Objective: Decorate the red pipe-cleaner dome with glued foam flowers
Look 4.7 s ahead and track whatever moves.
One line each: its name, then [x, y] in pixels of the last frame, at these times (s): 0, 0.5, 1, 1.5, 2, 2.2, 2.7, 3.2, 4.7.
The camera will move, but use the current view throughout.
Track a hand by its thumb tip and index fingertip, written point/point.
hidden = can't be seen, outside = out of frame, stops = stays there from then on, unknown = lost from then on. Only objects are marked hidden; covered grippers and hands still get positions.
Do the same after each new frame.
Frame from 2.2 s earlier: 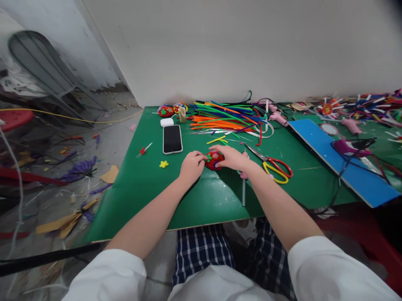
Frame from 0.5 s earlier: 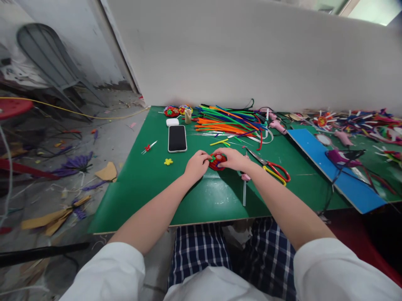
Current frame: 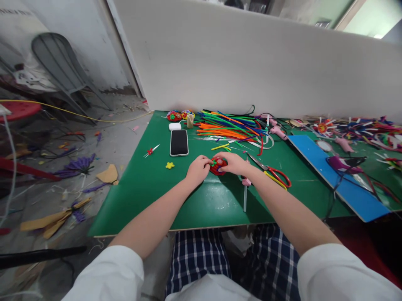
red pipe-cleaner dome: [218, 166] [218, 167] [216, 168] [211, 159] [208, 159] [206, 162] stops
yellow foam flower: [170, 166] [170, 166] [170, 166] [170, 166] [170, 166] [170, 166] [172, 165] [174, 164] [214, 173]
pink hot glue gun: [246, 180] [246, 180] [246, 180] [246, 180] [246, 180] [246, 180] [246, 180] [251, 174] [246, 188]
left hand: [208, 164]/[214, 164] [206, 163]/[212, 163] [202, 160]/[209, 155] [201, 158]/[199, 146] [201, 154]/[198, 147] [201, 154]/[201, 148] [184, 155]/[186, 154] [176, 166]/[175, 166] [207, 176]/[214, 175]
right hand: [220, 170]/[213, 159] [220, 171]/[213, 159] [223, 177]/[206, 154] [211, 167]/[209, 143] [205, 167]/[215, 144] [224, 172]/[231, 155] [251, 183]/[253, 171] [253, 183]/[252, 175] [235, 198]/[231, 197]

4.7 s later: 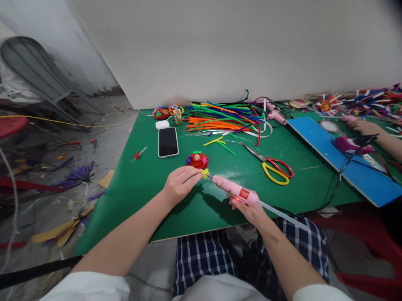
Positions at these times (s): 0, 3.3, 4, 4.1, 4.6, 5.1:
yellow foam flower: [205, 173] [204, 172] [196, 165] stops
pink hot glue gun: [237, 191] hidden [245, 169] stops
left hand: [198, 178]/[204, 176] [198, 178]/[203, 177] [192, 165]/[192, 165] stops

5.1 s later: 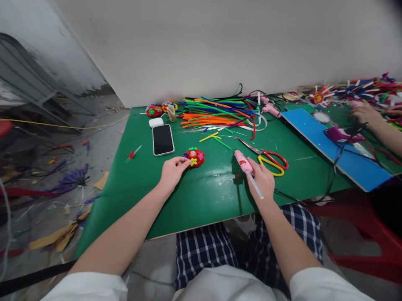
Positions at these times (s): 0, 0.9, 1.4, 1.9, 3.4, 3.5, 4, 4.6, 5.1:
red pipe-cleaner dome: [195, 157] [195, 157] [195, 157] [192, 157] [222, 142] [225, 139] [228, 146] [229, 148] [229, 149]
yellow foam flower: [193, 161] [193, 161] [194, 161] [193, 161] [221, 147] [225, 145] [230, 151] [232, 152] [232, 154]
left hand: [191, 160]/[189, 163] [191, 162]/[188, 164] [189, 165]/[190, 165] [189, 165]/[191, 164] [227, 148]/[198, 130] [231, 146]/[204, 129] [234, 151]/[213, 133] [236, 154]/[218, 136] [237, 155]/[224, 139]
right hand: [247, 169]/[248, 159] [250, 170]/[249, 159] [249, 173]/[250, 161] [198, 158]/[198, 160] [226, 154]/[228, 129] [237, 150]/[240, 129] [241, 155]/[236, 150] [239, 155]/[233, 150] [237, 157]/[233, 157]

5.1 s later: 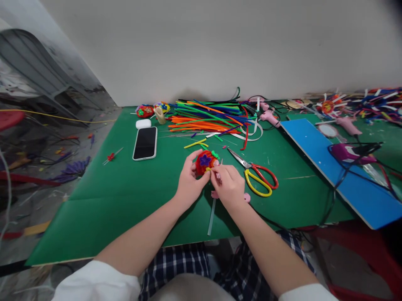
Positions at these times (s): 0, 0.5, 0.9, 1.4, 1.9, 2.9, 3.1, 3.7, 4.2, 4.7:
red pipe-cleaner dome: [205, 163] [204, 160] [205, 162] [212, 164] [211, 163] [210, 164] [209, 164] [219, 172] [219, 160] [210, 161]
yellow foam flower: [209, 169] [207, 165] [209, 168] [208, 168] [211, 168] [210, 167] [210, 166] [219, 168] [217, 159] [218, 159]
left hand: [213, 171]/[202, 151] [209, 166]/[197, 149] [211, 170]/[201, 153] [214, 170]/[196, 145] [212, 172]/[198, 146] [215, 172]/[200, 147] [214, 171]/[198, 146] [202, 161]/[205, 148] [210, 166]/[206, 151] [212, 170]/[206, 152]
right hand: [214, 172]/[210, 171] [214, 171]/[211, 167] [214, 171]/[212, 173] [227, 161]/[225, 159] [219, 169]/[215, 163] [218, 167]/[218, 167] [219, 166]/[218, 166] [225, 167]/[224, 160] [225, 163]/[234, 163] [223, 163]/[227, 160]

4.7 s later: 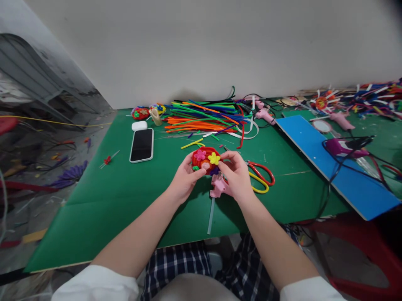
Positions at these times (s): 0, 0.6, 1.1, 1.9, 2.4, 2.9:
yellow foam flower: [214, 158] [216, 166] [217, 167] [216, 167] [216, 163] [216, 162]

